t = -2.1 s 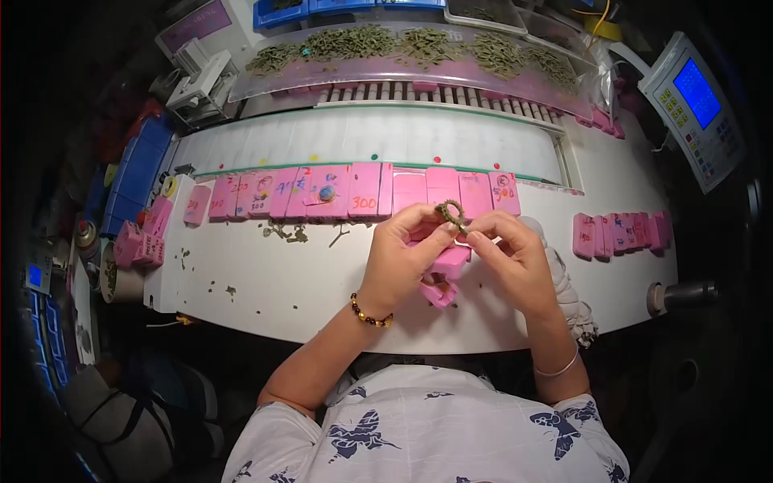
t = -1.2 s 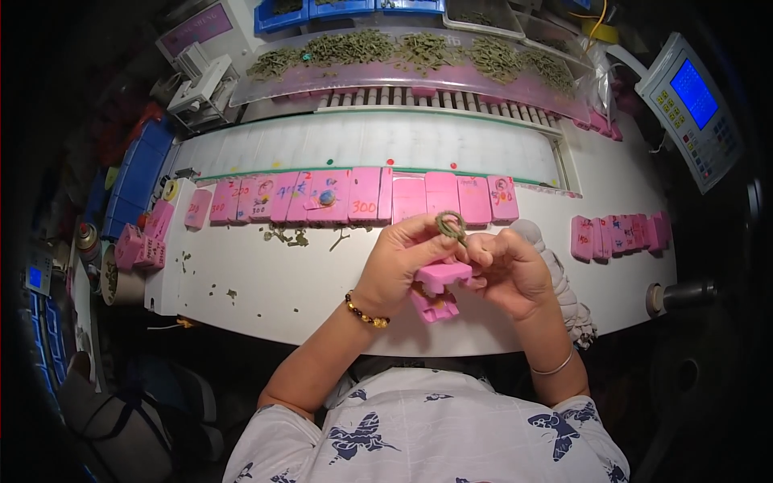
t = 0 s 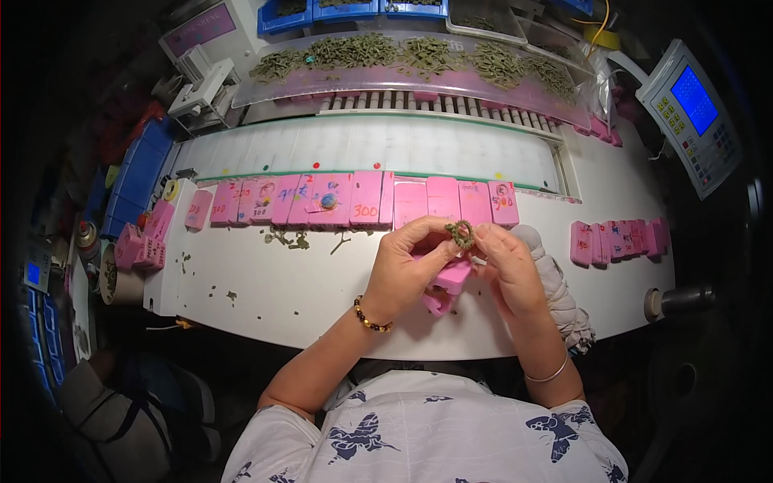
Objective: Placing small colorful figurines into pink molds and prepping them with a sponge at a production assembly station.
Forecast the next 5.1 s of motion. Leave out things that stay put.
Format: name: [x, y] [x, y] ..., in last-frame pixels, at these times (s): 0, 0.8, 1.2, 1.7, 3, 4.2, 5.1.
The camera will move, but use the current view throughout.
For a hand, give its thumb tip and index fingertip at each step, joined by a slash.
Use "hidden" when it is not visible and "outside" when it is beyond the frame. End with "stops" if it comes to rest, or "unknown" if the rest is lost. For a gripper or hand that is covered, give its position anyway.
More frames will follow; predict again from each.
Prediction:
pink rubber mold with round hole: [446, 285] [437, 281] [435, 281] [436, 283] [437, 260] [440, 272] [403, 260]
green wax ring: [461, 234] [471, 218] [476, 214] [470, 218] hidden hidden hidden
gray cloth dabbing sponge: [554, 287] [554, 287] [554, 287] [554, 287] [554, 287] [610, 232] [488, 264]
left hand: [458, 245]/[462, 230] [444, 233]/[447, 213] [439, 229]/[443, 220] [441, 230]/[445, 228] [419, 206]/[438, 213] [426, 201]/[470, 229] [365, 229]/[403, 187]
right hand: [481, 228]/[464, 236] [489, 223]/[484, 224] [499, 228]/[507, 221] [492, 235]/[499, 225] [467, 305]/[457, 275] [554, 256]/[554, 209] [489, 289]/[468, 245]

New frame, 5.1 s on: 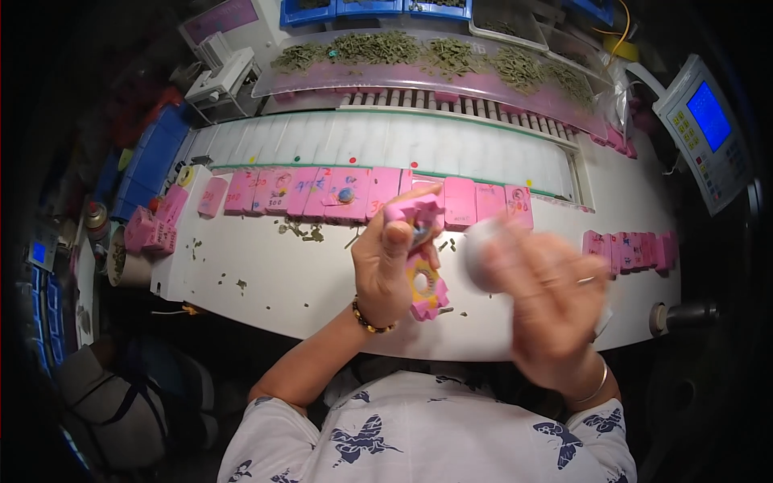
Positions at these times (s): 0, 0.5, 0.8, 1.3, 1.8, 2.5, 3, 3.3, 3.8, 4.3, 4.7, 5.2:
pink rubber mold with round hole: [422, 256] [280, 211] [279, 233] [335, 234] [390, 221] [429, 245] [447, 265] [448, 266] [473, 235] [466, 250] [447, 243] [480, 260]
gray cloth dabbing sponge: [507, 263] [537, 285] [555, 300] stops
pink mold insert with blue dome: [344, 196] [344, 196] [369, 208] [417, 232] [470, 259] hidden hidden hidden hidden hidden [439, 231] [473, 256]
left hand: [387, 222]/[424, 184] [257, 190]/[271, 179] [283, 216]/[272, 194] [332, 217]/[334, 198] [360, 203]/[377, 197] [423, 229]/[444, 208] [448, 257]/[463, 232] [442, 248]/[455, 236] [456, 255]/[425, 199] [472, 278]/[452, 249] [410, 207]/[453, 221] [456, 258]/[462, 242]
right hand: [504, 291]/[488, 245] [445, 260]/[418, 208] [358, 215]/[350, 195] [482, 241]/[481, 231] [492, 252]/[490, 247] [461, 259]/[454, 247] [461, 286]/[472, 253] [456, 278]/[476, 260] [482, 223]/[470, 226] [498, 212]/[465, 221] [482, 227]/[481, 215] [485, 245]/[474, 229]

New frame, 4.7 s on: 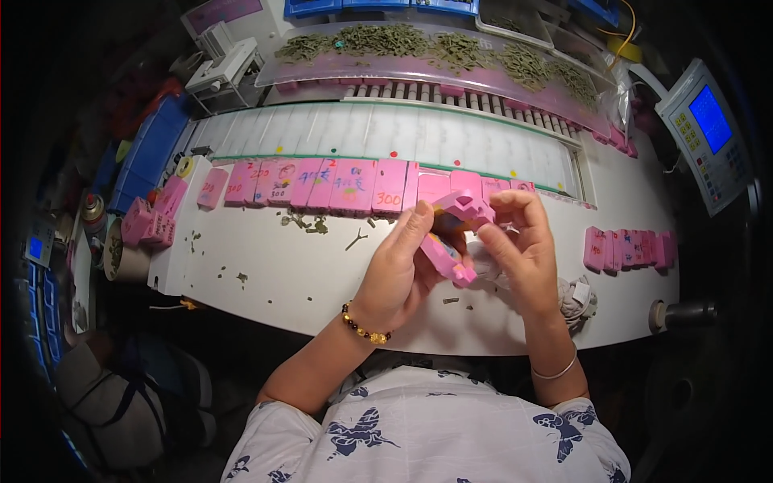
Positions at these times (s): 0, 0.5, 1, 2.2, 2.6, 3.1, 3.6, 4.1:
pink rubber mold with round hole: [454, 235] [498, 246] [480, 245] [451, 229] [451, 247] [475, 250] [486, 246] [474, 253]
pink mold insert with blue dome: [448, 223] [481, 249] [472, 257] hidden [456, 244] hidden hidden hidden
left hand: [418, 199]/[460, 214] [463, 251]/[468, 235] [454, 253]/[460, 230] [436, 234]/[436, 207] [440, 236]/[446, 213] [458, 261]/[462, 228] [470, 265]/[463, 230] [449, 256]/[452, 221]
right hand: [489, 219]/[488, 208] [492, 238]/[481, 221] [476, 255]/[479, 228] [473, 268]/[482, 226] [473, 296]/[465, 287] [486, 271]/[485, 265] [479, 269]/[495, 215] [470, 278]/[481, 237]

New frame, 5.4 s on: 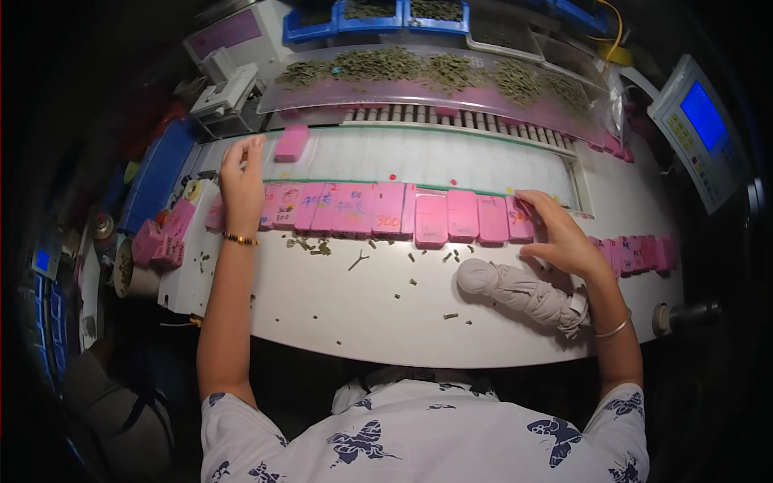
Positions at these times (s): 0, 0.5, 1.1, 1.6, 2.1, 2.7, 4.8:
pink rubber mold marked 500: [521, 219] [505, 240] [452, 296] [443, 290] [436, 290] [428, 283] [431, 318]
small green wax figurine: hidden hidden hidden hidden hidden [424, 278] [443, 253]
left hand: [258, 141]/[264, 143] [459, 237]/[473, 222] [442, 311]/[462, 273] [433, 311]/[452, 264] [434, 310]/[440, 261] [411, 266]/[415, 262] [449, 265]/[453, 266]
right hand: [528, 244]/[526, 196] [510, 273]/[526, 197] [459, 282]/[449, 301] [447, 278]/[447, 302] [455, 285]/[439, 302] [452, 294]/[434, 302] [463, 279]/[475, 273]

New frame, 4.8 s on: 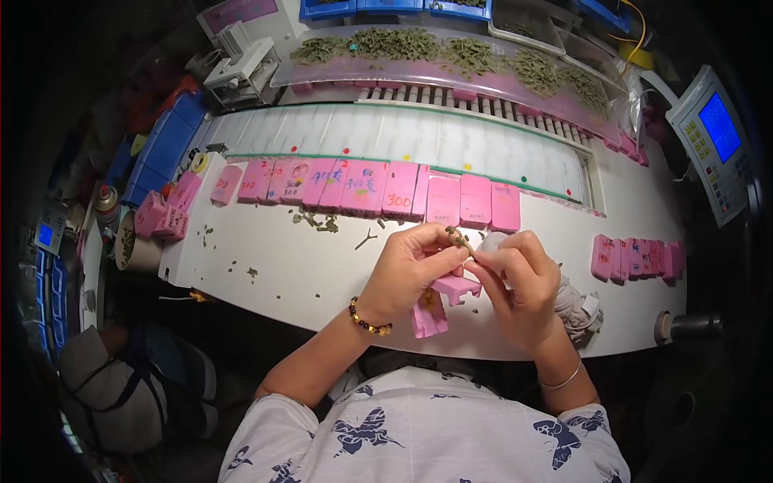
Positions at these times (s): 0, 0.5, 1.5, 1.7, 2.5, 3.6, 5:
pink rubber mold marked 500: [441, 302] [439, 308] [446, 283] [447, 278] [442, 304] [413, 267] [466, 252]
small green wax figurine: [457, 237] [463, 237] [480, 259] [464, 242] [481, 233] [432, 190] [520, 188]
left hand: [461, 250]/[466, 251] [465, 255]/[466, 259] [460, 257]/[460, 254] [452, 254]/[450, 245] [464, 250]/[465, 249] [428, 214]/[431, 219] [509, 214]/[503, 218]
right hand: [475, 265]/[488, 259] [486, 272]/[483, 261] [482, 252]/[489, 270] [492, 233]/[496, 268] [492, 226]/[482, 221] [476, 253]/[467, 236] [544, 184]/[521, 169]

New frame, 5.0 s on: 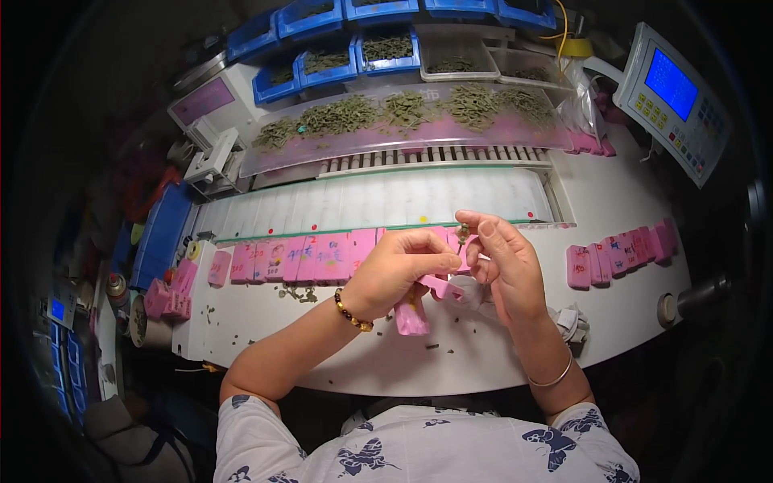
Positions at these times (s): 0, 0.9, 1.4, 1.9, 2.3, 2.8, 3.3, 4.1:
gray cloth dabbing sponge: [550, 319] [550, 319] [550, 319] [513, 268] [472, 288] [523, 315] [562, 321] [562, 321]
pink rubber mold marked 500: [423, 303] [338, 139] [374, 235] [420, 279] [426, 304] [356, 229] [443, 265] [453, 250]
left hand: [456, 260]/[453, 264] [351, 112]/[351, 117] [357, 174]/[394, 199] [397, 225]/[438, 242] [416, 241]/[452, 242] [317, 209]/[357, 207] [432, 269]/[431, 256] [455, 285]/[436, 269]
right hand: [484, 224]/[463, 214] [460, 244]/[452, 235] [482, 278]/[482, 254] [523, 295]/[490, 256] [501, 315]/[454, 287] [522, 313]/[490, 289] [445, 288]/[449, 253] [459, 263]/[469, 241]

